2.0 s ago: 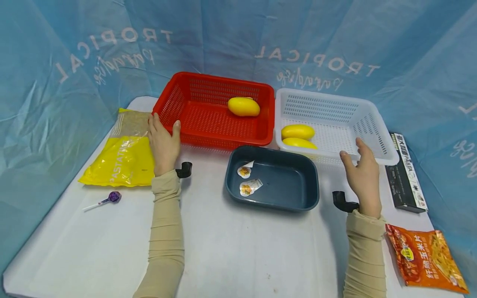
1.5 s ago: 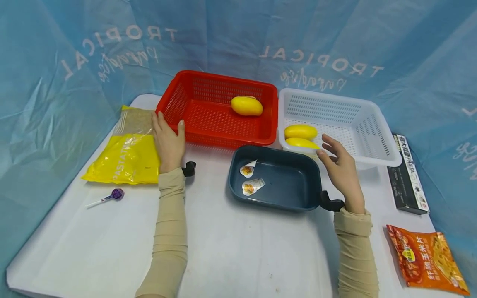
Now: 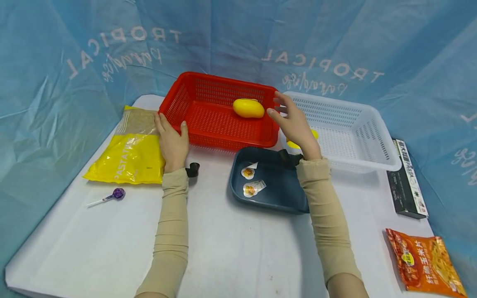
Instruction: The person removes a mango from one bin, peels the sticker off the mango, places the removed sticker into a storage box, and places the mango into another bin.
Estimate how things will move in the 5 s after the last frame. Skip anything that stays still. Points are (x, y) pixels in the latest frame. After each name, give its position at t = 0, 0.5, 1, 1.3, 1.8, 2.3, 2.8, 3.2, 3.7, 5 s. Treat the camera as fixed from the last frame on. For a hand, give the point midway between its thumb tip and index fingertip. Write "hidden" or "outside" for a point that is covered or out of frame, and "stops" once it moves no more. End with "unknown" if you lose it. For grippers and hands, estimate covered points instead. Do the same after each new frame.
yellow mango: (249, 108) (249, 108) (249, 108) (249, 108) (249, 108) (249, 108) (246, 109) (246, 109) (245, 111) (234, 121)
right hand: (265, 103) (258, 92) (250, 92) (249, 92) (245, 94) (244, 97) (243, 97) (242, 100) (242, 102) (228, 122)

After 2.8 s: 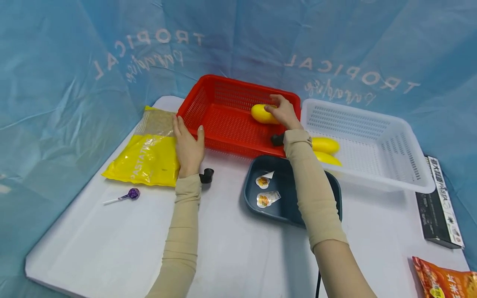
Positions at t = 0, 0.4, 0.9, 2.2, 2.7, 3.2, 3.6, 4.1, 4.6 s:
yellow mango: (265, 114) (265, 114) (264, 116) (252, 126) (252, 126) (253, 121) (253, 117) (257, 115) (259, 113)
white and orange fruit sticker: hidden hidden hidden (254, 123) (254, 122) (255, 117) (255, 113) (260, 112) (263, 109)
right hand: (262, 102) (261, 105) (261, 107) (246, 126) (247, 126) (249, 122) (248, 118) (251, 116) (254, 113)

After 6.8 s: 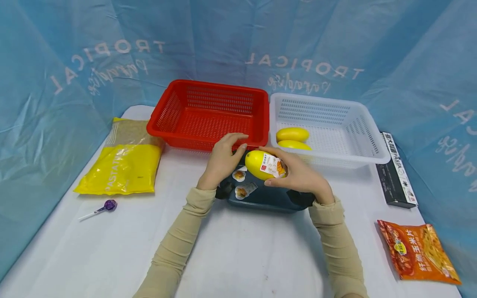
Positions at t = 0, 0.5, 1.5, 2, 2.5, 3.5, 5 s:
yellow mango: (265, 166) (268, 186) (247, 231) (249, 233) stops
white and orange fruit sticker: (274, 166) (275, 186) (252, 228) (251, 231) stops
left hand: (241, 140) (244, 145) (260, 172) (268, 204) (262, 217) (261, 216) (258, 224)
right hand: (256, 167) (260, 185) (241, 228) (246, 229) (247, 232) stops

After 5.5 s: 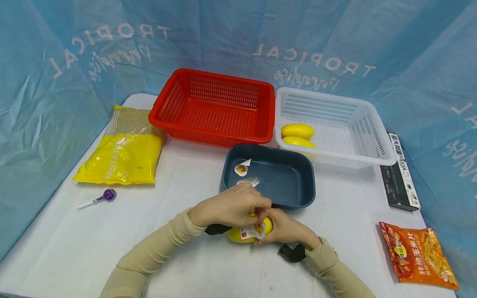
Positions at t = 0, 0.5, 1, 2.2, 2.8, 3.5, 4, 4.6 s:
white and orange fruit sticker: (254, 230) (254, 229) (253, 225) (256, 210) (266, 191) (269, 187) (268, 190) (265, 190)
left hand: (254, 216) (252, 214) (248, 208) (247, 197) (254, 186) (259, 190) (263, 196) (263, 196)

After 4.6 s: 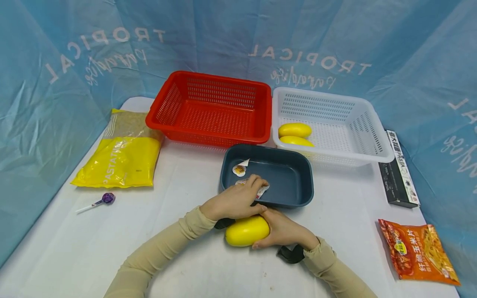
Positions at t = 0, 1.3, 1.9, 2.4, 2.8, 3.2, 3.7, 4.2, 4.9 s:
yellow mango: (247, 232) (248, 232) (247, 232) (247, 233) (248, 235) (254, 232) (257, 233) (258, 234) (255, 236)
left hand: (262, 196) (266, 198) (268, 193) (271, 197) (267, 208) (264, 226) (259, 232) (259, 234) (256, 241)
right hand: (245, 227) (244, 226) (244, 227) (245, 231) (245, 231) (249, 229) (255, 232) (258, 230) (259, 230)

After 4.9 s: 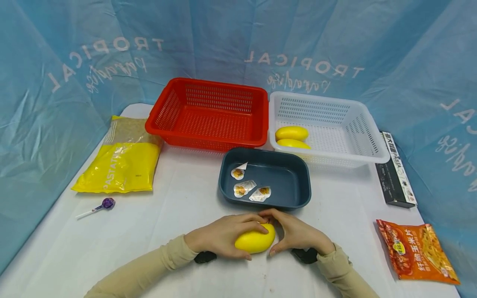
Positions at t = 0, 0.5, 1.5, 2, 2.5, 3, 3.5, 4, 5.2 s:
yellow mango: (253, 238) (250, 241) (253, 236) (257, 228) (259, 221) (258, 222) (258, 221) (269, 217) (295, 172)
left hand: (254, 243) (250, 244) (253, 239) (257, 230) (258, 224) (258, 224) (258, 223) (267, 218) (295, 174)
right hand: (258, 232) (259, 233) (273, 231) (284, 206) (316, 170) (356, 157) (366, 156) (369, 152) (369, 150)

